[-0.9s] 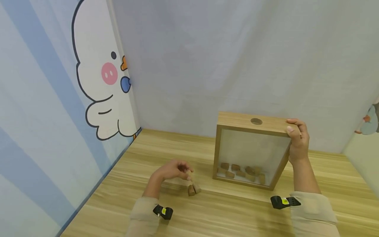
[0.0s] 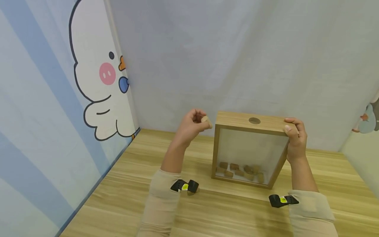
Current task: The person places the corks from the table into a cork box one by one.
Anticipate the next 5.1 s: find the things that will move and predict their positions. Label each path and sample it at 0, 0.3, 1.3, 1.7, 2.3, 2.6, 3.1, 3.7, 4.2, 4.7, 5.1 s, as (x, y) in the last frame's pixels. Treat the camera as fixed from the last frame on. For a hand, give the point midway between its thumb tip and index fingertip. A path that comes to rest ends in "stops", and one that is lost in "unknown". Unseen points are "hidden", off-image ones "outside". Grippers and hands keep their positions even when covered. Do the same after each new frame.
light tan cork: (206, 121) (221, 110) (257, 114) hidden hidden hidden hidden hidden hidden hidden hidden
brown cork: (191, 190) (191, 190) (191, 190) (191, 190) (191, 190) (191, 190) (191, 190) (186, 185) (196, 168) (212, 141) (235, 117)
left hand: (205, 122) (220, 114) (253, 116) (239, 125) (208, 158) (195, 171) (188, 180) (184, 179) (195, 165) (210, 140) (232, 119)

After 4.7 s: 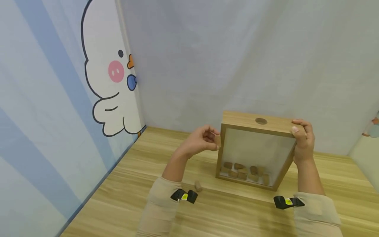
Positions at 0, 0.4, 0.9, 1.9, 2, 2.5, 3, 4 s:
brown cork: (217, 141) (242, 118) (260, 117) hidden hidden hidden hidden hidden
left hand: (215, 140) (239, 120) (253, 116) (255, 130) (250, 137) (221, 164) (200, 176) (195, 183)

